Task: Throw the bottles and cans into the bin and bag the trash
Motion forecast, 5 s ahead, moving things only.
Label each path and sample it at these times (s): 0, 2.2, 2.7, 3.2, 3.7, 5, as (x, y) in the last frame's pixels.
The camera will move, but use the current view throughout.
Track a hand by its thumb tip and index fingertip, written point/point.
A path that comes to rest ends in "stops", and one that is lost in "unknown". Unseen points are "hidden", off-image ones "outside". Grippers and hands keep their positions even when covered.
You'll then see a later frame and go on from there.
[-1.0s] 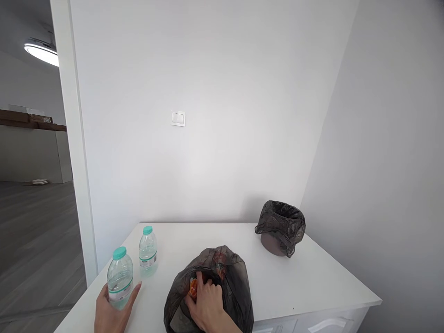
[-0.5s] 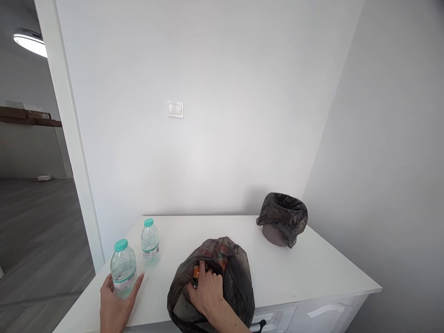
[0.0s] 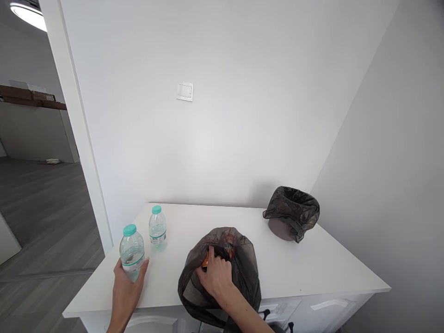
clear plastic bottle with teal cap: (132, 253) (158, 231) stops
orange soda can: (206, 263) (132, 264) (140, 256) stops
orange soda can: (228, 246) hidden (230, 249) (252, 271) (162, 267) (164, 257)
loose black trash bag: (221, 276) (227, 277) (229, 268) (229, 268) (230, 275) (231, 273)
left hand: (148, 259)/(125, 256) (147, 265)/(118, 258) (159, 282)/(137, 270) (241, 276)/(251, 252) (182, 268)/(160, 261) (178, 280)/(173, 275)
right hand: (203, 267)/(211, 250) (234, 271)/(227, 258) (229, 257)/(226, 247) (247, 261)/(239, 248) (244, 264)/(239, 261) (260, 296)/(256, 292)

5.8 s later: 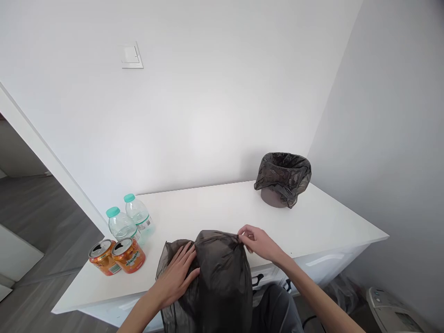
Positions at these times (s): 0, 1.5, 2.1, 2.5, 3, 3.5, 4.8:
loose black trash bag: (210, 277) (242, 248) (222, 250) (222, 246) (234, 253) (206, 254) (197, 249)
left hand: (197, 271)/(202, 248) (210, 279)/(237, 269) (176, 241)/(179, 220) (250, 256)/(249, 237) (206, 245)/(211, 230) (212, 304)/(220, 292) (200, 267)/(202, 245)
right hand: (239, 236)/(239, 239) (291, 255)/(275, 234) (265, 243)/(267, 251) (260, 238)/(261, 237) (269, 270)/(266, 263) (199, 231)/(202, 236) (207, 250)/(202, 238)

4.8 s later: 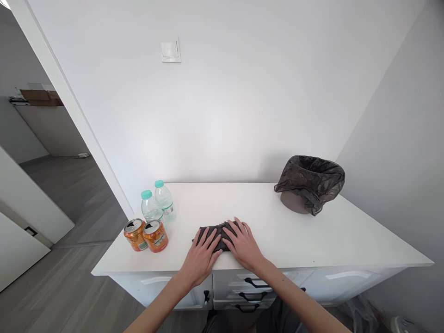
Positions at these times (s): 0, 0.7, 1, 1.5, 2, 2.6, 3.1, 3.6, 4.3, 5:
clear plastic bottle with teal cap: (164, 200) (164, 200) (164, 200) (164, 200) (164, 200) (164, 200) (164, 200) (164, 200) (164, 201) (194, 151)
loose black trash bag: (219, 237) (223, 240) (282, 234) (334, 230) (337, 235) stops
small mauve waste bin: (309, 187) (309, 187) (309, 187) (309, 187) (309, 187) (299, 186) (257, 208) stops
black bin liner: (311, 179) (311, 179) (311, 179) (311, 179) (311, 179) (300, 178) (258, 198) (259, 195) stops
left hand: (220, 254)/(224, 234) (202, 243)/(205, 229) (203, 238)/(203, 229) (208, 238)/(206, 229) (208, 236)/(204, 228) (206, 241)/(205, 235) (203, 244)/(203, 237) (203, 244)/(204, 237) (172, 195)/(167, 184) (203, 141)/(193, 132)
right hand: (228, 240)/(222, 228) (241, 240)/(244, 237) (300, 232)/(302, 226) (317, 228)/(324, 217) (336, 208)/(340, 193) (306, 176)/(307, 174) (277, 206)/(276, 196) (285, 233)/(280, 235) (287, 233)/(287, 237) (289, 230)/(288, 235)

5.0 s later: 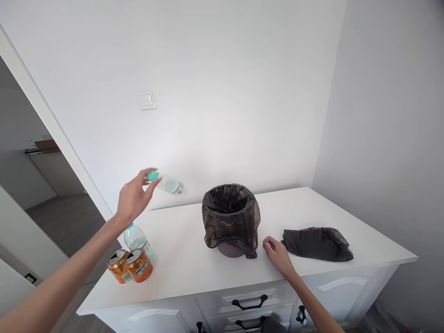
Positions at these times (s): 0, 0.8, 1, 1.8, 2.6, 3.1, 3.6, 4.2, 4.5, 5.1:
clear plastic bottle with teal cap: (136, 240) (136, 240) (136, 240) (136, 240) (130, 199) (236, 207) stops
clear plastic bottle with teal cap: (166, 183) (217, 200) (214, 207) (228, 210) (228, 210) (228, 210) (228, 210) (228, 210) (228, 210) hidden
black bin liner: (231, 214) (231, 214) (231, 214) (227, 214) (228, 212) (228, 212) (230, 209) (227, 205) (226, 210) (230, 209)
left hand: (160, 179)/(157, 172) (224, 200)/(221, 195) (217, 208)/(214, 192) (212, 259)/(213, 255) (124, 197)/(116, 190) (245, 203)/(247, 195) (220, 202)/(216, 186) (196, 173)/(193, 177) (199, 199)/(194, 199) (218, 185)/(218, 185)

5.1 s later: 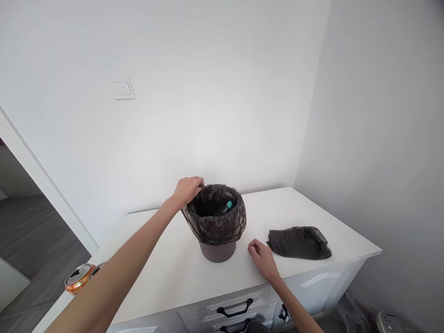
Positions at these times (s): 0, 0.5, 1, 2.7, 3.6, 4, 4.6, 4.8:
orange soda can: (80, 279) (80, 279) (80, 279) (88, 288) (215, 197) (207, 205) stops
left hand: (203, 188)/(203, 188) (189, 195)/(184, 197) (98, 255)/(98, 244) (98, 274)/(90, 263) (225, 205)/(218, 183) (152, 227)/(150, 220) (145, 272)/(141, 259) (145, 273)/(141, 260)

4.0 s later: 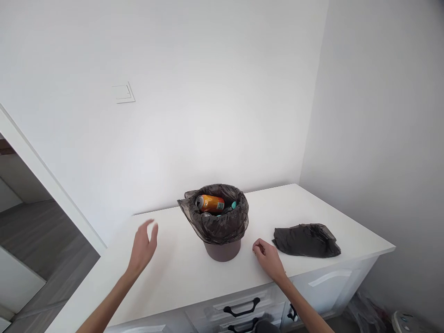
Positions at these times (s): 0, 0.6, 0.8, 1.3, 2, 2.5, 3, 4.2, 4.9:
left hand: (156, 227)/(154, 220) (152, 272)/(147, 259) stops

